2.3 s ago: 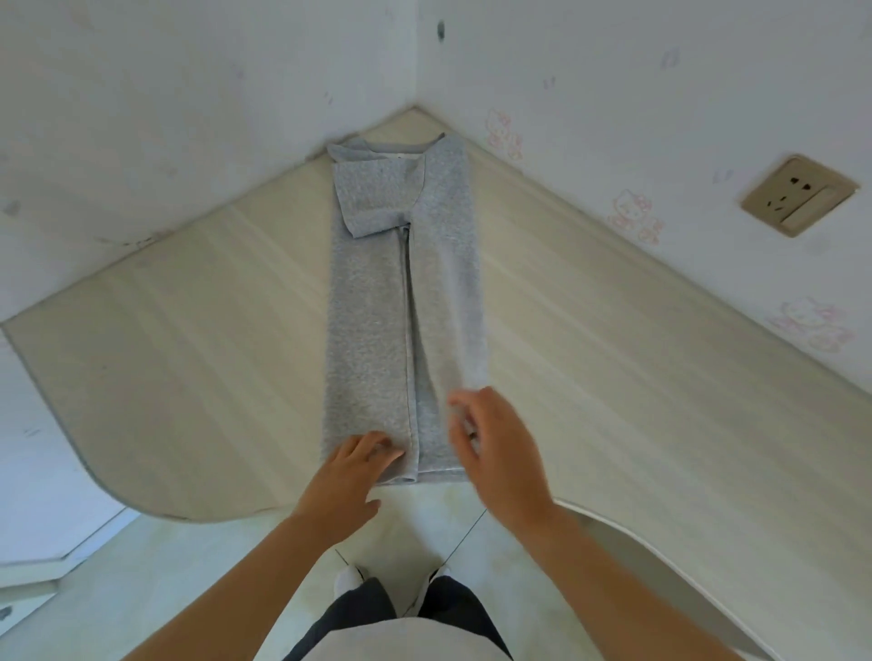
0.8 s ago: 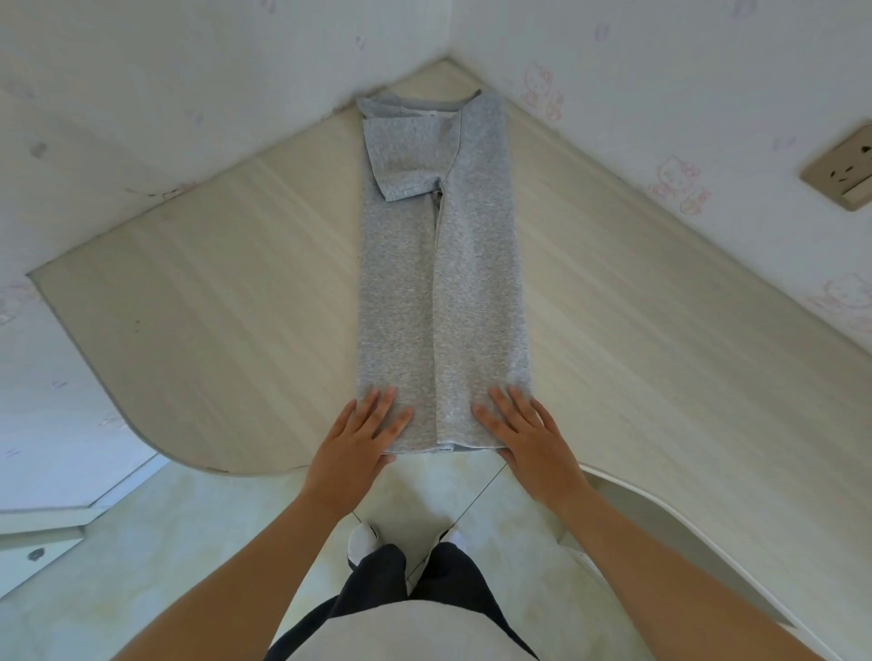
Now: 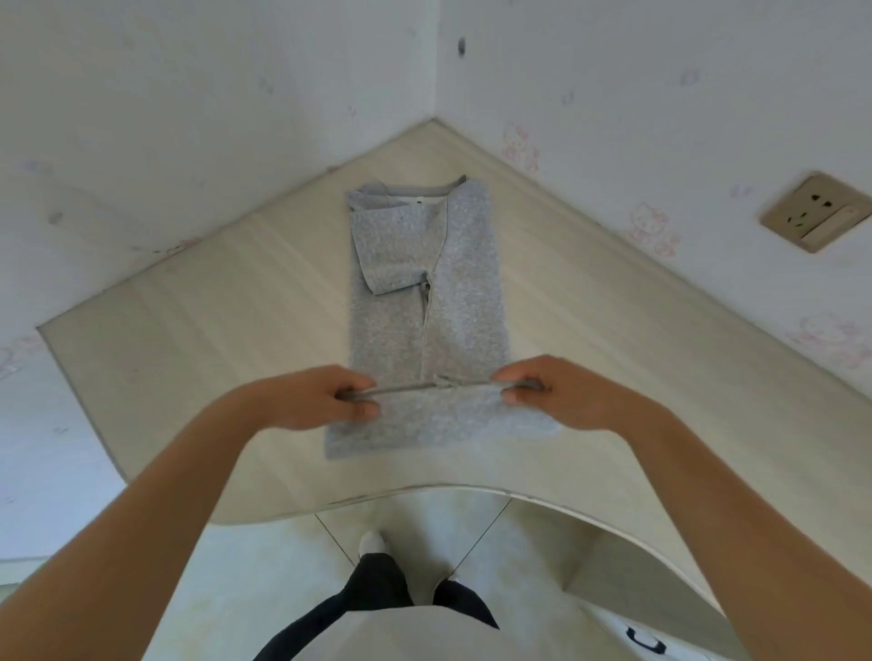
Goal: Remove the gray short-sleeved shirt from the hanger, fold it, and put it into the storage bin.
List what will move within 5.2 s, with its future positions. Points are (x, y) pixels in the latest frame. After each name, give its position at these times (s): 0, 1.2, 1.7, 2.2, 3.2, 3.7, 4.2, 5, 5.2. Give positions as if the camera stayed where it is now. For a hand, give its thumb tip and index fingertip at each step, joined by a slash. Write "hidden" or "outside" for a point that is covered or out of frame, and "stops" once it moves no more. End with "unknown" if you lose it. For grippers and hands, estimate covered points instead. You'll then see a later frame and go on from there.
gray short-sleeved shirt: (429, 320) (427, 296) (420, 309) (412, 314) (409, 334) (447, 413) (510, 520) outside outside
left hand: (379, 408)/(356, 417) (344, 356)/(382, 329) (342, 383)/(362, 356) (347, 278)/(344, 301) (342, 327)/(317, 344) (386, 384)/(365, 396) (480, 451)/(459, 446) outside outside
right hand: (499, 395)/(487, 397) (521, 357)/(490, 324) (493, 369)/(485, 344) (465, 273)/(474, 286) (473, 305)/(484, 315) (534, 399)/(533, 417) (592, 583)/(582, 590) outside outside

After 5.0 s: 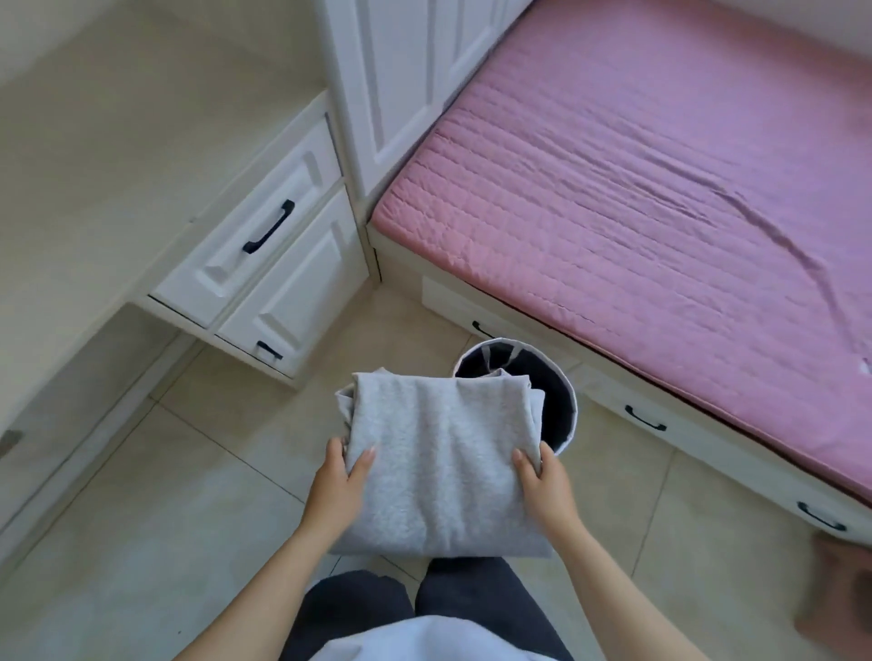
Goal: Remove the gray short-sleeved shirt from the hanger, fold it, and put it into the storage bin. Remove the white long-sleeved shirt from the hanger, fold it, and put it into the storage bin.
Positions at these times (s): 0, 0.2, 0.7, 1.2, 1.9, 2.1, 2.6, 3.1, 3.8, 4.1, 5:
gray short-sleeved shirt: (443, 461) (517, 440) (534, 395) (509, 405) (501, 412) (510, 406) (510, 406) hidden hidden hidden hidden
left hand: (374, 443)/(361, 452) (458, 421)/(447, 423) (494, 374)/(491, 371) (472, 389)/(466, 370) (464, 403)/(473, 380) (485, 383)/(484, 380) (783, 260)/(781, 263) outside unknown
right hand: (516, 453)/(514, 459) (582, 452)/(579, 450) (578, 417)/(576, 409) (551, 431)/(556, 421) (535, 431)/(540, 414) (548, 413)/(550, 409) outside unknown

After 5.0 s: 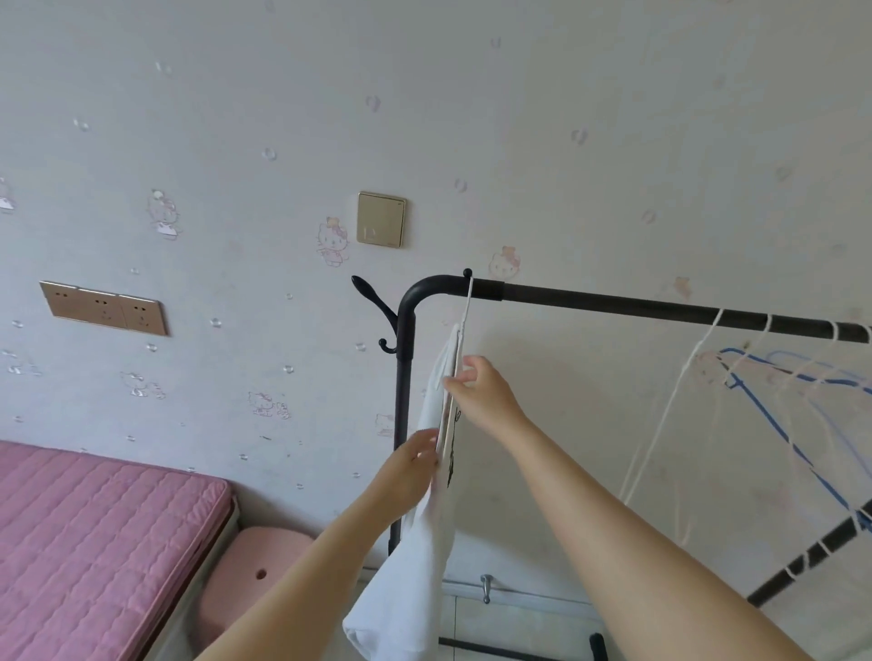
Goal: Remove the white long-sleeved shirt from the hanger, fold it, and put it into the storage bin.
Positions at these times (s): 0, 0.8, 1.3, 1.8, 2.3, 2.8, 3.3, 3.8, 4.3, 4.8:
white long-sleeved sweatshirt: (420, 525) (500, 528) (507, 622) outside (499, 629) (452, 579) (392, 590) (364, 585) outside outside
white wire hanger: (455, 368) (522, 355) (554, 451) (570, 491) (575, 506) (557, 478) (536, 390) (514, 383) (514, 383) hidden
left hand: (426, 457)/(443, 441) (467, 366)/(451, 344) (491, 421)/(483, 391) (499, 457)/(498, 432) (453, 421)/(445, 429) (387, 402)/(396, 420) (422, 420)/(405, 431) (421, 442)/(397, 448) outside/(588, 655) unknown
right hand: (446, 374)/(460, 357) (508, 322)/(506, 354) (527, 426)/(535, 453) (538, 459)/(547, 485) (561, 492)/(577, 532) (579, 507)/(579, 544) (545, 355)/(537, 345) (519, 381)/(521, 366) outside unknown

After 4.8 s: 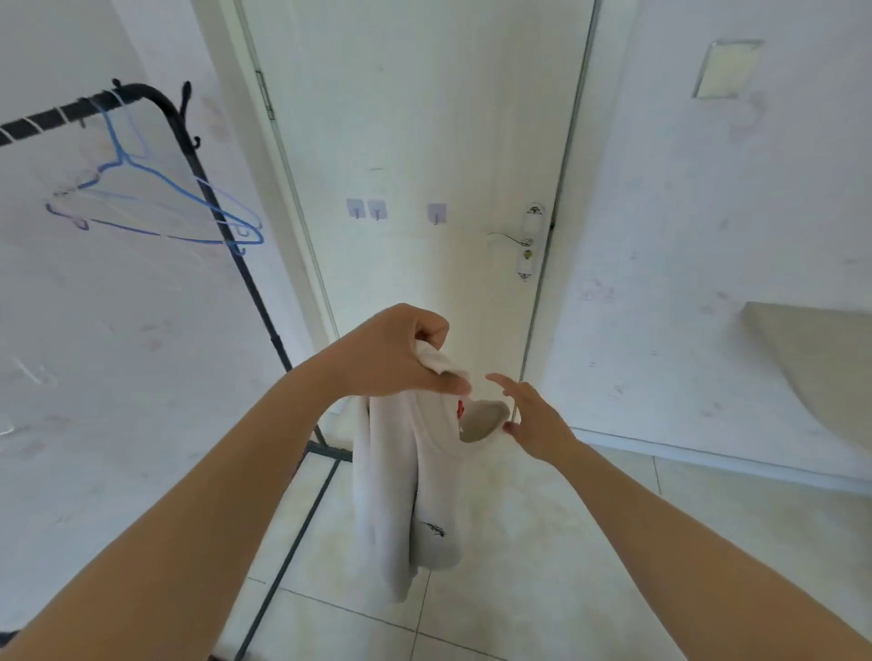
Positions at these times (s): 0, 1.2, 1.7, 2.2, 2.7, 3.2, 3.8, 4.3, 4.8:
white long-sleeved sweatshirt: (409, 470) outside outside outside outside outside outside outside outside
left hand: (472, 388)/(413, 351) outside outside outside outside outside outside outside outside
right hand: (504, 425)/(488, 378) outside outside outside outside outside outside outside outside

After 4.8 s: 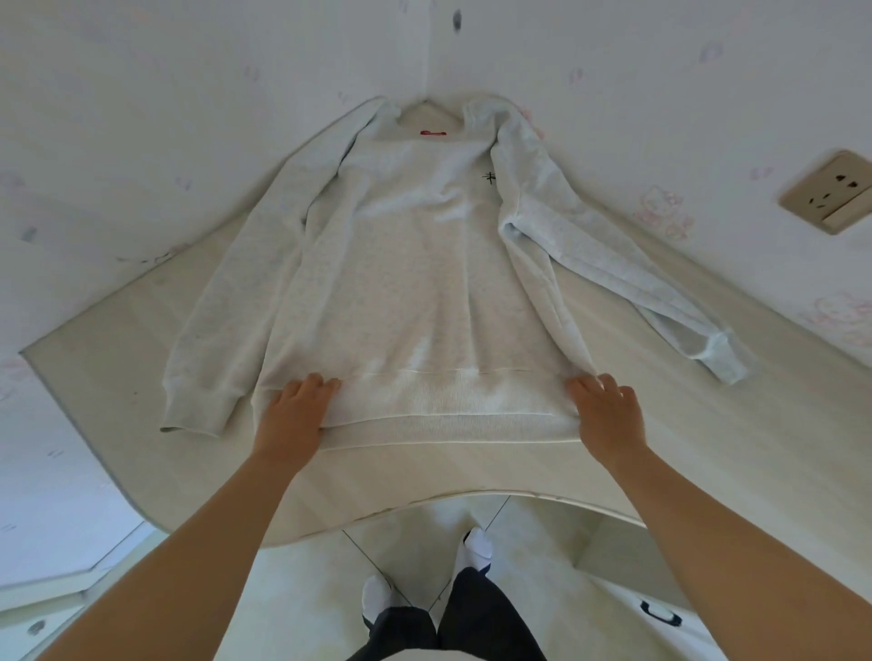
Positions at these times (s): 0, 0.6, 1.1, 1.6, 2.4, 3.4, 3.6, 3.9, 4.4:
white long-sleeved sweatshirt: (416, 286) (423, 301) (422, 334) (410, 350) (426, 295) (370, 238) (373, 241) (389, 246) (435, 274)
left hand: (310, 424)/(325, 386) (269, 472)/(291, 459) (259, 507)/(282, 470) (291, 458)/(305, 423) (211, 389)/(190, 359) (164, 238)/(220, 258) (204, 215)/(256, 232) (270, 188)/(293, 198) (330, 186)/(358, 190)
right hand: (591, 412)/(572, 376) (648, 458)/(628, 432) (658, 503)/(634, 473) (547, 440)/(523, 430) (326, 330)/(319, 289) (202, 235)/(202, 279) (255, 233)/(253, 249) (414, 121)/(404, 144) (513, 228)/(513, 222)

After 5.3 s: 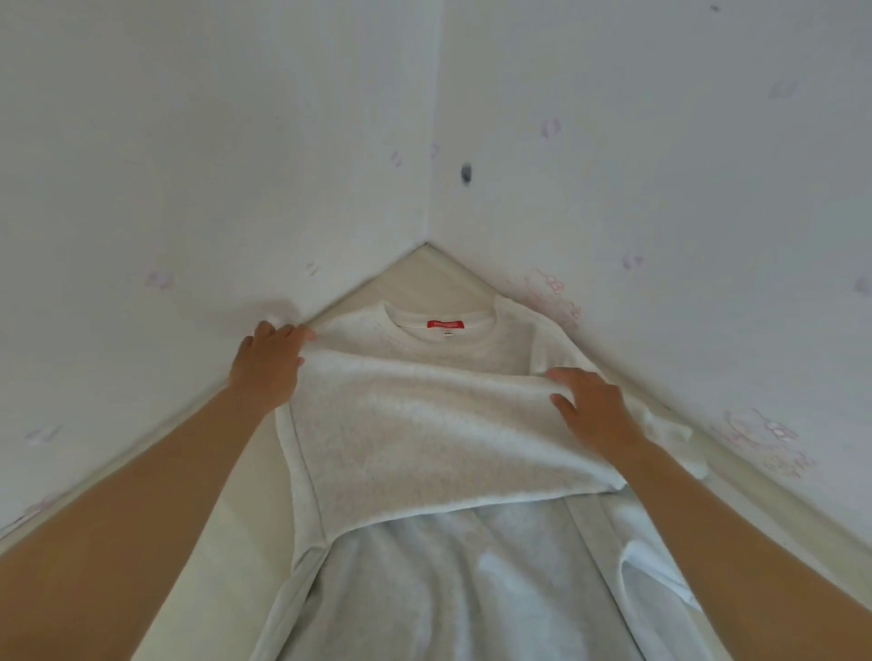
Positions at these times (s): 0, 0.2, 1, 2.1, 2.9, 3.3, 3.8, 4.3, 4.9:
white long-sleeved sweatshirt: (450, 497) (445, 488) (478, 473) (480, 506) outside outside outside outside (508, 584)
left hand: (296, 352)/(309, 331) (286, 353)/(288, 341) (344, 365)/(318, 337) (384, 480)/(371, 441) outside outside outside outside (469, 543)/(459, 480)
right hand: (555, 393)/(545, 371) (517, 387)/(516, 370) (633, 374)/(626, 363) (488, 457)/(480, 422) outside outside outside outside (654, 469)/(627, 482)

